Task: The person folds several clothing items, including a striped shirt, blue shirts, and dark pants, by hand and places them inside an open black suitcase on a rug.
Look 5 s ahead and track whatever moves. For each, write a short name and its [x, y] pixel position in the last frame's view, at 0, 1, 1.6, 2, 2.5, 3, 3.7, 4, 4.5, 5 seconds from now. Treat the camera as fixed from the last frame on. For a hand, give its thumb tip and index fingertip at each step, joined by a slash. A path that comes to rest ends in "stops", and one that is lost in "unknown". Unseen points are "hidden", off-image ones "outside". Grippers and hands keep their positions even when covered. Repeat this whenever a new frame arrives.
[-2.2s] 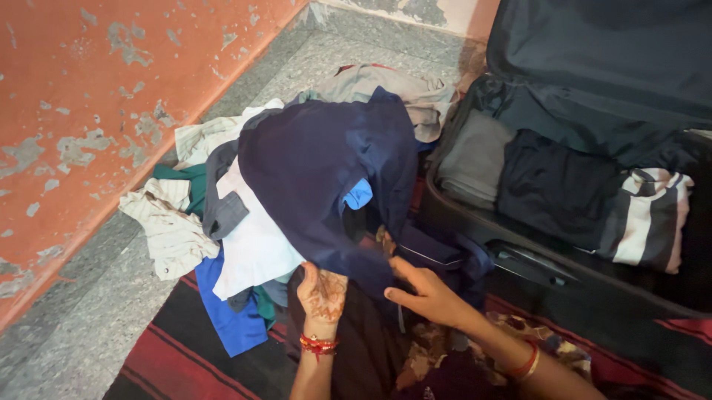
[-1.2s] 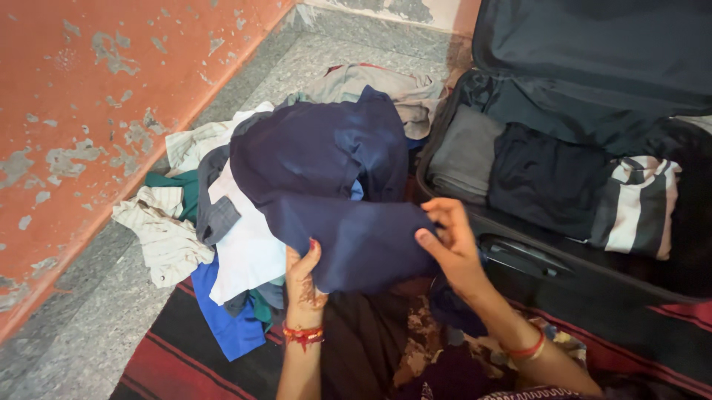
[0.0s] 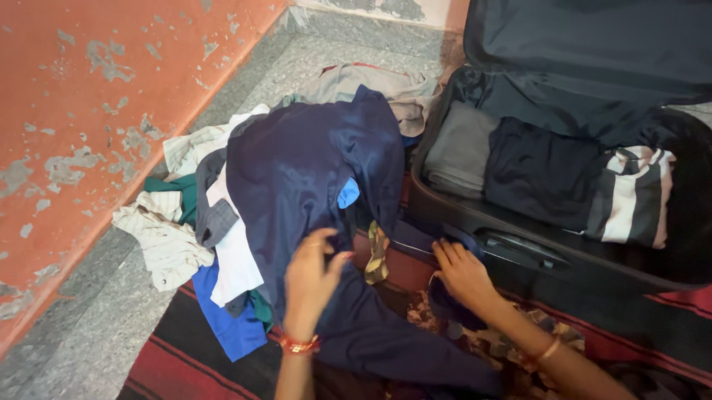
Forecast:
navy track pants with white piping: [323, 222] [334, 219] [332, 227] [335, 224] [339, 215] [339, 214] [335, 213] [332, 202] [384, 241] [378, 243]
left hand: [348, 254]/[331, 233] [382, 224]/[381, 212] [310, 181]/[311, 181] [249, 154]/[232, 157] [254, 150]/[232, 166] [252, 155]/[234, 168] [235, 148]/[230, 145] [208, 151]/[202, 135] [286, 184]/[269, 175] [283, 181]/[262, 174]
right hand: [438, 275]/[439, 245] [496, 280]/[475, 270] [416, 239]/[412, 230] [377, 144]/[378, 132] [375, 141]/[390, 120] [379, 147]/[390, 144] [382, 124]/[385, 103] [422, 104]/[426, 71] [469, 181]/[483, 142] [444, 166]/[455, 162]

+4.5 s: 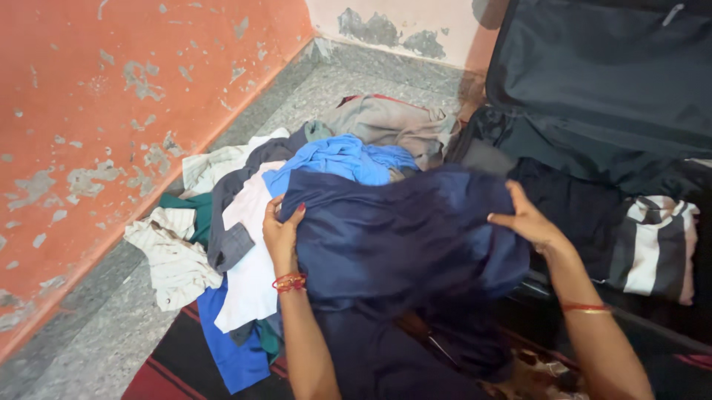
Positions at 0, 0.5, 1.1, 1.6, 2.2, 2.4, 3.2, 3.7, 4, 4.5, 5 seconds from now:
navy track pants with white piping: [398, 272] [391, 273] [401, 267] [420, 282] [428, 306] [429, 306] [433, 314] [427, 315] [426, 313] [423, 318] [407, 308]
left hand: [304, 206]/[287, 196] [302, 204]/[281, 195] [300, 206]/[276, 195] [375, 208]/[371, 175] [425, 215]/[408, 181] [425, 214]/[405, 182] [423, 225]/[414, 194] [426, 216]/[427, 193] [431, 233]/[438, 194] [431, 253]/[441, 218] [415, 196]/[414, 179]
right hand: [488, 217]/[503, 179] [461, 199]/[471, 195] [498, 188]/[490, 156] [458, 211]/[448, 171] [419, 249]/[409, 216] [417, 249]/[409, 222] [429, 207]/[433, 193] [439, 220]/[436, 198] [434, 239]/[430, 212] [433, 248]/[451, 219] [422, 271]/[421, 240]

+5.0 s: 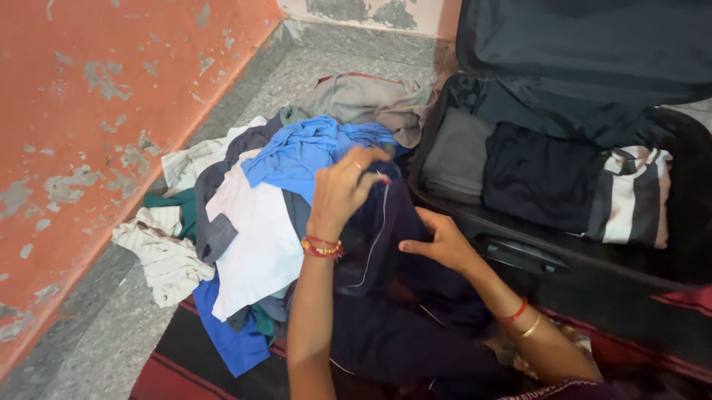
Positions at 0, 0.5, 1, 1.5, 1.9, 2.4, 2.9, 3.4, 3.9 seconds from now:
navy track pants with white piping: [389, 283] [369, 277] [370, 253] [391, 260] [350, 264] [349, 255] [365, 300] [384, 242] [363, 247]
left hand: [385, 174]/[381, 157] [341, 125]/[329, 107] [357, 94]/[345, 71] [214, 112]/[192, 105] [191, 109]/[173, 101] [136, 128]/[111, 115] unknown
right hand: [402, 247]/[399, 217] [408, 281]/[398, 240] [357, 275]/[331, 248] [484, 307]/[508, 292] [411, 301]/[399, 292] [411, 280]/[415, 269] [551, 251]/[548, 229] [466, 211]/[464, 209] [466, 215]/[463, 214]

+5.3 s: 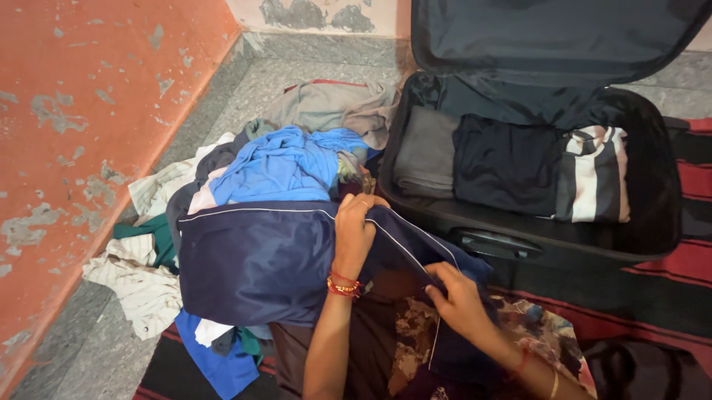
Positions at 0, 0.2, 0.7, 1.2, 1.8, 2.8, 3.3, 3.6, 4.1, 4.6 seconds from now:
navy track pants with white piping: [328, 256] [327, 256] [325, 256] [321, 257] [356, 252] [369, 235] [370, 236] [369, 240] [374, 237] [376, 239]
left hand: [364, 222]/[381, 205] [360, 221]/[377, 204] [357, 221]/[375, 202] [355, 222]/[372, 201] [353, 218]/[368, 198] [388, 178]/[373, 168] [485, 209]/[473, 194] [513, 216]/[504, 209] [491, 209]/[509, 200] [497, 210]/[513, 202]
right hand: [432, 285]/[428, 269] [437, 288]/[432, 272] [447, 285]/[451, 251] [441, 282]/[463, 265] [428, 279]/[450, 266] [528, 220]/[520, 208] [548, 223]/[537, 197] [564, 225]/[561, 204] [560, 267]/[547, 245] [534, 258]/[543, 221]

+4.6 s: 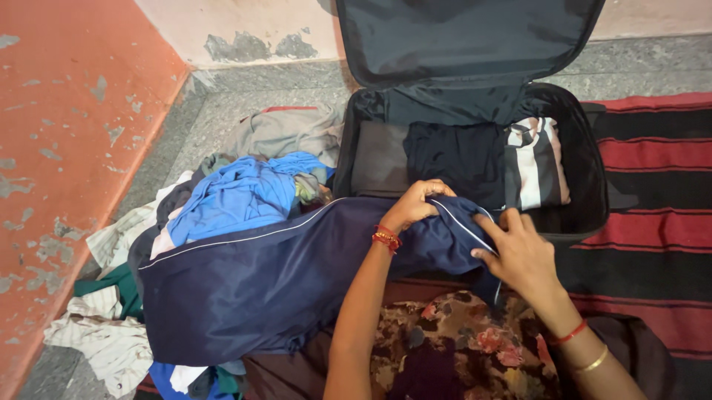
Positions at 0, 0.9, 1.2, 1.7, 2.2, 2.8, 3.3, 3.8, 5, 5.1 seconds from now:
navy track pants with white piping: [332, 258] [337, 257] [342, 256] [347, 250] [348, 252] [347, 251] [348, 249] [353, 248] [366, 252] [366, 253]
left hand: [442, 213]/[454, 203] [445, 209]/[455, 199] [450, 211]/[458, 201] [460, 209]/[458, 205] [459, 209]/[452, 203] [454, 204]/[448, 204] [451, 202]/[446, 202] [452, 198]/[446, 196] [422, 270]/[420, 269] [428, 274]/[423, 272]
right hand: [475, 254]/[477, 218] [543, 244]/[544, 237] [562, 221]/[558, 207] [575, 207]/[570, 208] [567, 233]/[561, 216] [561, 236]/[567, 217] [591, 226]/[607, 220] [605, 202]/[612, 201] [625, 134]/[630, 133] [621, 137]/[628, 134]

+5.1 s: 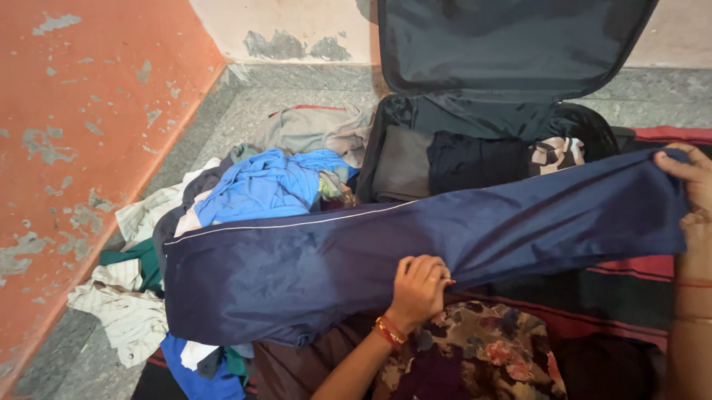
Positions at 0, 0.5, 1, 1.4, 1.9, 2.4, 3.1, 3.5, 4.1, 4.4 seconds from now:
navy track pants with white piping: [384, 250] [373, 257] [314, 266] [303, 268] [304, 265] [310, 256] stops
left hand: [447, 276]/[443, 274] [448, 273]/[439, 214] [369, 269]/[356, 211] [328, 256]/[337, 246] [329, 254]/[338, 246] [317, 259]/[324, 252] [311, 247]/[317, 238] [324, 253]/[317, 248] [364, 246]/[343, 218] [367, 241]/[337, 211]
right hand: [657, 159]/[665, 156] [628, 153]/[636, 142] [368, 181]/[362, 162] [357, 212]/[353, 187] [418, 257]/[414, 218] [419, 199]/[425, 191] [414, 200]/[410, 196] [414, 205]/[407, 179] [415, 198]/[408, 185] [405, 200]/[398, 184]

